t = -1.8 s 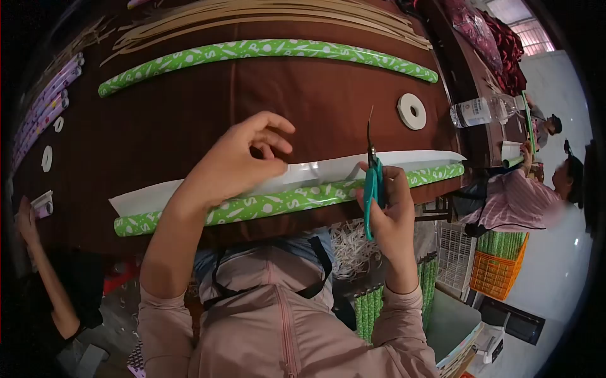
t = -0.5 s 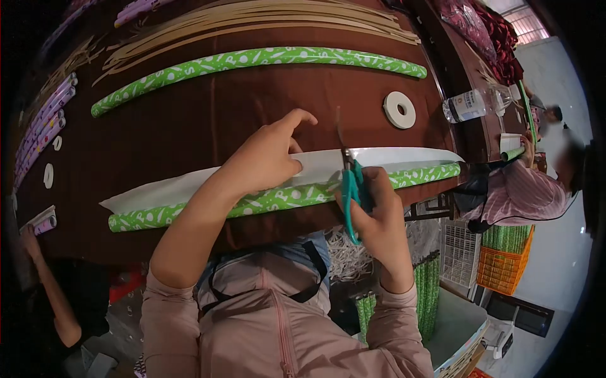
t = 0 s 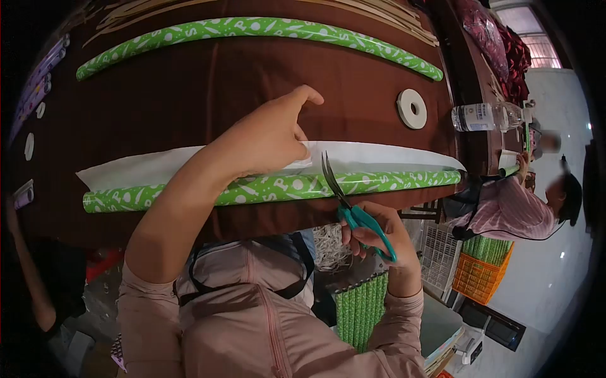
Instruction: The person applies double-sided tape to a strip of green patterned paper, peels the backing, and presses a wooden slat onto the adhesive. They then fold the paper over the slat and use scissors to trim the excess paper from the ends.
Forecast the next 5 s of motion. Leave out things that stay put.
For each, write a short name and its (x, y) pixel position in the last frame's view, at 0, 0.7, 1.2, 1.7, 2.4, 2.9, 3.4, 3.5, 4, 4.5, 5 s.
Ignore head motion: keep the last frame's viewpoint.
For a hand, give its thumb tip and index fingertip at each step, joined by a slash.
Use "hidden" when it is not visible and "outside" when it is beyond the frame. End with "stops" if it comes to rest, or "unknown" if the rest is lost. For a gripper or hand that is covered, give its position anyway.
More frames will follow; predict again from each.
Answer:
teal-handled scissors: (354, 214) (352, 213) (353, 213) (352, 215) (349, 212) (349, 208) (396, 173) (400, 174) (394, 166) (387, 186) (385, 208)
green patterned paper roll with white flap: (276, 184) (275, 184) (274, 185) (274, 186) (271, 186) (271, 187) (287, 183) (294, 182) (323, 187) (341, 181) (317, 183)
left hand: (307, 154)/(318, 106) (309, 159)/(315, 105) (309, 161)/(317, 102) (308, 163)/(313, 98) (308, 162)/(311, 98) (306, 164)/(311, 98) (311, 146)/(313, 92) (312, 116)/(306, 74) (350, 162)/(370, 115) (344, 153)/(367, 106) (350, 154)/(364, 106)
right hand: (350, 235)/(345, 223) (349, 235)/(343, 223) (349, 234)/(345, 223) (346, 235)/(343, 223) (345, 231)/(344, 224) (345, 222)/(340, 218) (380, 187)/(392, 166) (384, 184)/(395, 165) (383, 179)/(393, 167) (377, 209)/(395, 188) (382, 226)/(375, 219)

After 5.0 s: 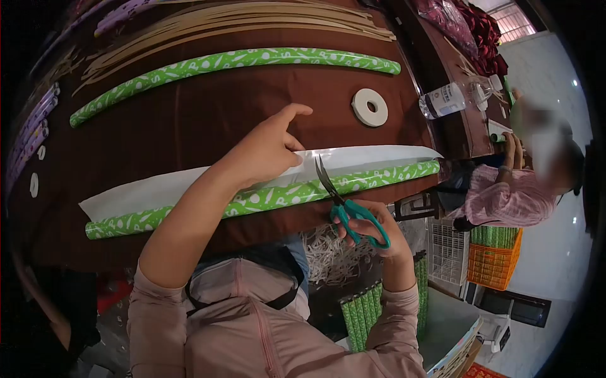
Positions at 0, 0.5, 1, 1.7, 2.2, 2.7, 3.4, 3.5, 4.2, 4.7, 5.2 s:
teal-handled scissors: (346, 208) (341, 211) (340, 211) (345, 214) (346, 216) (388, 201) (315, 181) (314, 184) (329, 178) (339, 174) (340, 172)
green patterned paper roll with white flap: (275, 194) (269, 196) (267, 196) (262, 197) (261, 198) (264, 196) (252, 186) (252, 188) (255, 188) (244, 189) (251, 188)
left hand: (300, 162)/(309, 115) (301, 165)/(304, 116) (302, 165)/(301, 117) (305, 171)/(292, 113) (300, 170)/(292, 112) (301, 168)/(294, 114) (225, 167)/(243, 122) (221, 154)/(238, 112) (304, 162)/(322, 121) (304, 157)/(319, 113) (305, 156)/(322, 99)
right hand: (344, 226)/(339, 220) (341, 228)/(336, 223) (340, 229)/(336, 223) (343, 235)/(339, 222) (341, 235)/(341, 222) (367, 217)/(372, 198) (313, 204)/(341, 177) (313, 205)/(341, 179) (322, 197)/(343, 177) (327, 192)/(343, 173) (330, 189)/(345, 174)

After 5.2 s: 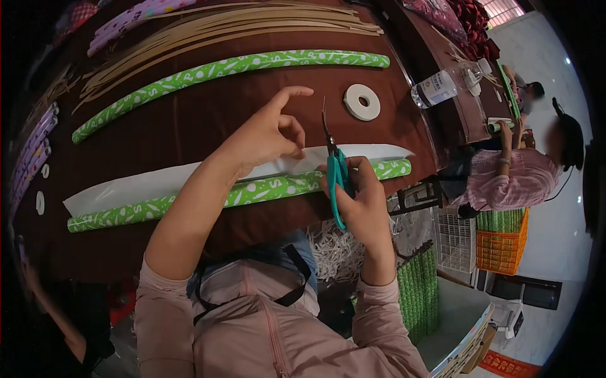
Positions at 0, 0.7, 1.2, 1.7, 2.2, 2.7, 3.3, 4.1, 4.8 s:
teal-handled scissors: (335, 166) (341, 162) (414, 176) (394, 193) (393, 194) (393, 193) (395, 190) (412, 158) (415, 158)
green patterned paper roll with white flap: (251, 188) (280, 183) (287, 182) (281, 182) (278, 183) (278, 183) (277, 183) (295, 181) (295, 179)
left hand: (300, 154)/(313, 98) (325, 98)/(331, 80) (368, 144)/(375, 124) (355, 148)/(371, 128) (352, 148)/(363, 127) (353, 148)/(359, 124) (351, 150)/(358, 124) (362, 144)/(373, 147) (376, 149)/(387, 130)
right hand: (327, 183)/(341, 168) (333, 177)/(343, 171) (410, 177)/(394, 171) (389, 205)/(385, 202) (392, 206)/(386, 204) (391, 204)/(386, 203) (394, 205)/(391, 201) (402, 165)/(407, 160) (407, 164)/(407, 161)

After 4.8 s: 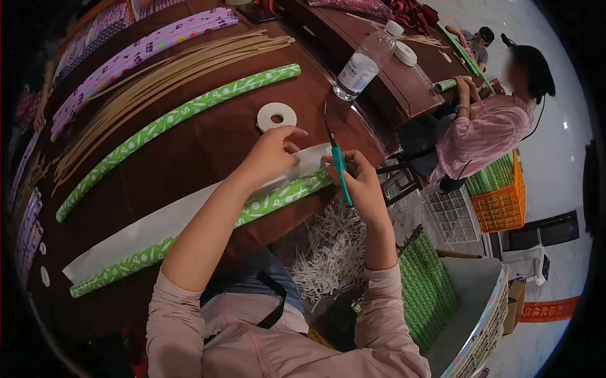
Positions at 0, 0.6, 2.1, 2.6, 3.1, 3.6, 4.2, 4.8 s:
teal-handled scissors: (337, 157) (340, 157) (49, 265) stops
green patterned paper roll with white flap: (225, 214) (205, 223) (137, 261) (145, 276) (151, 272) (209, 235) (170, 243) (163, 248)
left hand: (296, 162)/(305, 138) (280, 191)/(285, 161) (149, 274)/(139, 252) (151, 284)/(131, 263) (137, 303)/(122, 285) (120, 302)/(109, 286) (122, 296)/(109, 279) (122, 295)/(111, 277)
right hand: (331, 166)/(333, 162) (336, 164)/(335, 159) (53, 276)/(47, 268) (186, 266)/(170, 260) (207, 263)/(174, 256) (200, 260)/(171, 246) (203, 248)/(175, 224) (90, 145)/(87, 139)

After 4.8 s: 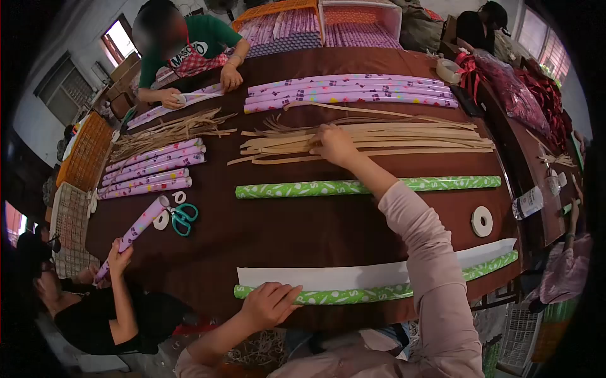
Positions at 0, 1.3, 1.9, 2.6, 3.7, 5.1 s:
green patterned paper roll with white flap: (382, 288) (386, 290) (395, 285) (343, 291) (337, 289) (325, 290)
thin tan slat strip: (365, 139) (435, 140) hidden (277, 301) (300, 277) (308, 274)
left hand: (296, 304)/(299, 287) (295, 305)/(299, 291) (291, 300)/(296, 287) (294, 305)/(298, 288) (297, 306)/(291, 286) (273, 301)/(259, 283)
right hand: (314, 151)/(313, 143) (392, 56)/(394, 57) unknown

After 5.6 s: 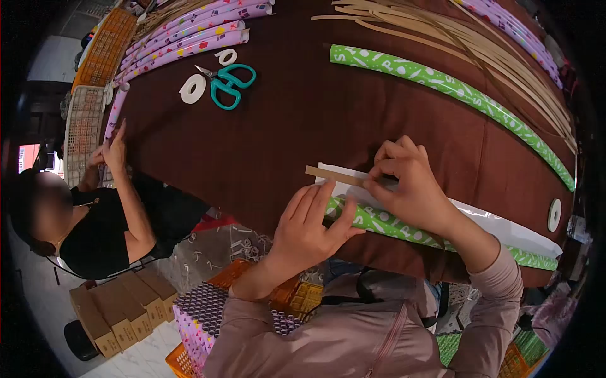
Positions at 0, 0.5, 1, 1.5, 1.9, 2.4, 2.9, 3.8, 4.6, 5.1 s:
green patterned paper roll with white flap: (443, 232) (444, 234) (445, 234) (458, 236) (466, 241) (469, 241) (467, 240) (471, 241) (494, 245) (507, 251)
thin tan slat strip: (426, 202) (428, 203) (429, 204) (446, 220) (476, 223) (482, 221) (476, 218) (467, 216) (489, 224) (519, 239)
left hand: (359, 229)/(348, 199) (358, 229)/(348, 199) (358, 227)/(349, 201) (355, 227)/(347, 200) (341, 224)/(341, 198) (334, 220)/(336, 195) (340, 222)/(338, 197) (384, 223)/(369, 189) (488, 253)/(496, 226) (484, 248)/(491, 222)
right hand: (373, 187)/(375, 185) (372, 187)/(375, 186) (372, 188)/(376, 185) (457, 229)/(464, 236) (500, 231)/(508, 240) (498, 226)/(507, 236) (497, 223)/(504, 235) (494, 225)/(507, 238) (496, 226)/(505, 239) (553, 273)/(548, 277)

